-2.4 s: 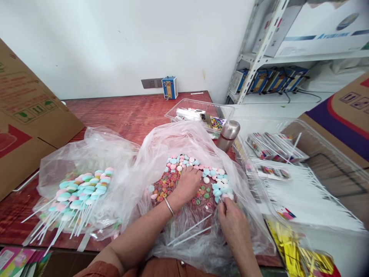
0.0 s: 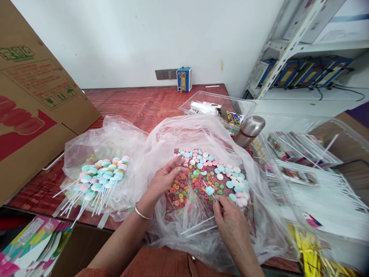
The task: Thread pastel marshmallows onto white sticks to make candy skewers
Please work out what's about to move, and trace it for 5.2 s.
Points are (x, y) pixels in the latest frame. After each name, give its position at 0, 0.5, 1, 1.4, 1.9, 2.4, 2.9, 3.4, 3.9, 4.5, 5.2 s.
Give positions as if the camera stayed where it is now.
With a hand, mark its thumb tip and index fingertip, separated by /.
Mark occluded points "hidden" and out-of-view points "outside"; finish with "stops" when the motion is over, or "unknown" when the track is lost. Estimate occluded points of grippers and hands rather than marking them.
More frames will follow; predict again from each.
white skewer stick: (213, 196) (205, 197) (202, 195) (199, 194) (200, 192) (202, 197) (207, 193) (201, 196) (200, 194) (205, 200) (205, 167)
blue marshmallow: (210, 190) (201, 191) (198, 190) (196, 188) (196, 187) (198, 193) (203, 188) (197, 191) (196, 188) (202, 195) (202, 161)
left hand: (182, 169)/(184, 160) (182, 177)/(185, 178) (180, 174)/(184, 172) (182, 176)/(185, 178) (189, 178)/(188, 177) (194, 185)/(191, 184) (174, 173)/(178, 172) (176, 174)/(180, 175) (190, 177)/(188, 179) (201, 189)/(200, 190) (189, 160)/(192, 162)
right hand: (216, 201)/(214, 205) (209, 201)/(206, 204) (207, 201)/(204, 206) (204, 198)/(202, 203) (205, 197)/(202, 202) (205, 202)/(203, 205) (211, 200)/(206, 194) (205, 201)/(201, 201) (205, 201)/(200, 205) (210, 208)/(203, 210) (204, 170)/(203, 168)

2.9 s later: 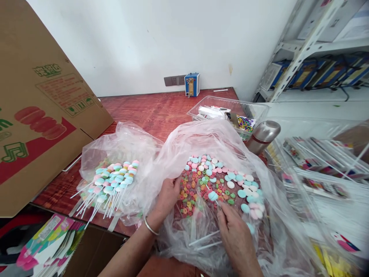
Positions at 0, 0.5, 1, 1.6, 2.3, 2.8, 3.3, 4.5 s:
white skewer stick: (217, 202) (210, 204) (209, 202) (215, 209) (214, 173) (221, 179) (221, 186) (219, 211)
blue marshmallow: (213, 196) (206, 199) (205, 196) (211, 203) (211, 167) (220, 174) (219, 179) (217, 204)
left hand: (183, 179)/(186, 177) (184, 180)/(188, 181) (199, 184)/(197, 186) (210, 197)/(210, 198) (197, 166)/(201, 168) (212, 181)/(211, 178) (216, 188)/(213, 184) (211, 188)/(211, 181)
right hand: (222, 210)/(216, 203) (215, 210)/(210, 210) (215, 210)/(209, 214) (221, 219)/(213, 220) (213, 177)/(212, 175) (218, 179)/(217, 187) (217, 187)/(214, 189) (220, 212)/(211, 216)

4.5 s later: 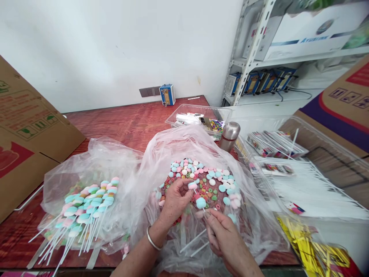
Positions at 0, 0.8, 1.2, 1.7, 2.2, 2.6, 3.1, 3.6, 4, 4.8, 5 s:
white skewer stick: (204, 209) (207, 202) (202, 203) (194, 205) (197, 206) (197, 207) (199, 209) (203, 206) (205, 209) (195, 197) (194, 200)
blue marshmallow: (201, 203) (205, 198) (200, 200) (192, 202) (195, 203) (195, 204) (197, 206) (201, 204) (203, 206) (193, 194) (191, 197)
pink and blue marshmallow: (193, 185) (200, 188) (195, 190) (186, 192) (189, 192) (189, 193) (191, 195) (194, 192) (195, 196) (188, 185) (185, 189)
left hand: (194, 190)/(193, 183) (181, 192)/(187, 179) (166, 183)/(171, 177) (181, 183)/(179, 183) (185, 187)/(183, 185) (184, 188)/(184, 186) (186, 190)/(187, 187) (190, 187)/(190, 188) (192, 185)/(198, 187) (174, 184)/(175, 181) (180, 184)/(180, 182)
right hand: (204, 210)/(197, 217) (206, 206)/(208, 217) (203, 207)/(208, 219) (196, 208)/(202, 221) (199, 209)/(202, 222) (200, 210)/(204, 224) (203, 212)/(203, 222) (205, 212)/(204, 221) (207, 216)/(203, 219) (200, 203)/(196, 209) (199, 206)/(196, 214)

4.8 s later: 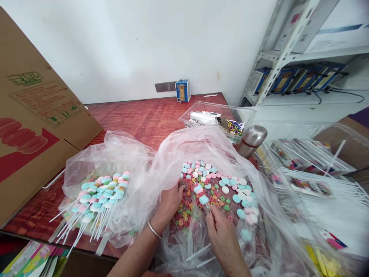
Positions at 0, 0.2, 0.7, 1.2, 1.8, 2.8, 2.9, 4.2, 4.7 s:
white skewer stick: (206, 204) (204, 206) (207, 211) (205, 212) (242, 203) (243, 205) (242, 206) (237, 227) (236, 226)
blue marshmallow: (204, 199) (201, 203) (205, 207) (203, 207) (240, 198) (240, 201) (241, 201) (235, 223) (234, 221)
pink and blue marshmallow: (198, 189) (196, 193) (200, 196) (199, 197) (238, 189) (237, 190) (237, 190) (229, 209) (230, 208)
white marshmallow: hidden hidden hidden hidden (230, 190) (232, 206) (233, 204) (219, 191) (224, 195)
left hand: (184, 186)/(185, 182) (191, 188)/(190, 185) (198, 190)/(197, 187) (201, 183)/(204, 191) (226, 186)/(230, 189) (237, 208)/(233, 198) (238, 211)/(233, 198) (222, 198)/(221, 189) (228, 201)/(226, 192)
right hand: (210, 211)/(205, 217) (210, 214)/(205, 222) (212, 218)/(208, 229) (212, 221)/(203, 222) (239, 207)/(233, 209) (240, 206)/(240, 211) (238, 207)/(239, 210) (241, 232)/(243, 248) (236, 229)/(237, 243)

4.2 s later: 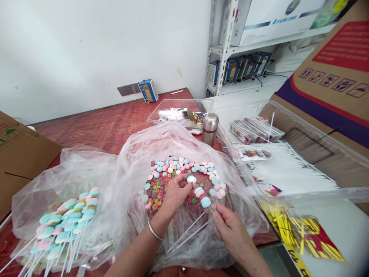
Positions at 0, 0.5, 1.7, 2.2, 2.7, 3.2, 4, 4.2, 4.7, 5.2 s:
white skewer stick: (208, 205) (207, 205) (187, 210) (26, 209) hidden hidden hidden hidden hidden hidden
blue marshmallow: (206, 202) (205, 201) (186, 207) (25, 204) hidden hidden hidden hidden hidden hidden
pink and blue marshmallow: (199, 192) (200, 191) (183, 196) hidden hidden hidden hidden hidden hidden hidden
white marshmallow: (191, 179) (195, 182) (178, 184) hidden hidden hidden hidden hidden hidden hidden
white skewer stick: hidden hidden (200, 218) (180, 241) (189, 228) (190, 204) (226, 205) (225, 206) (224, 200) (204, 201)
blue marshmallow: hidden hidden hidden hidden hidden hidden (212, 190) (204, 191) (209, 197) (195, 185)
right hand: (210, 209)/(214, 221) (206, 208)/(209, 219) (189, 215)/(183, 213) (192, 231)/(187, 234) (194, 222)/(185, 218) (202, 214)/(193, 201) (226, 213)/(222, 209) (225, 209)/(220, 207) (213, 200)/(212, 196) (208, 213)/(201, 218)

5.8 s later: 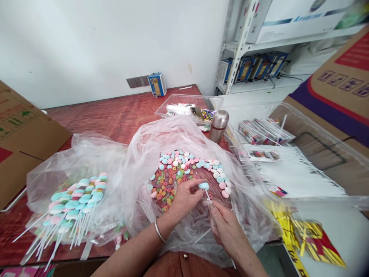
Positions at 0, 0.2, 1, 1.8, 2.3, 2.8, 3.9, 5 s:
white skewer stick: (209, 198) (210, 204) (183, 198) (186, 201) (189, 201) (185, 202) (174, 194) (187, 198)
blue marshmallow: (204, 185) (208, 196) (178, 195) (181, 198) (184, 198) (181, 198) (168, 193) (183, 194)
left hand: (205, 190)/(208, 182) (205, 200)/(213, 192) (167, 186)/(167, 186) (165, 198)/(169, 199) (160, 195)/(162, 199) (162, 190)/(165, 189) (161, 190)/(165, 190) (178, 192)/(184, 188)
right hand: (208, 204)/(204, 215) (207, 203)/(201, 209) (188, 201)/(183, 198) (190, 205)/(189, 206) (193, 205)/(192, 205) (189, 205)/(189, 207) (179, 197)/(177, 200) (187, 202)/(182, 206)

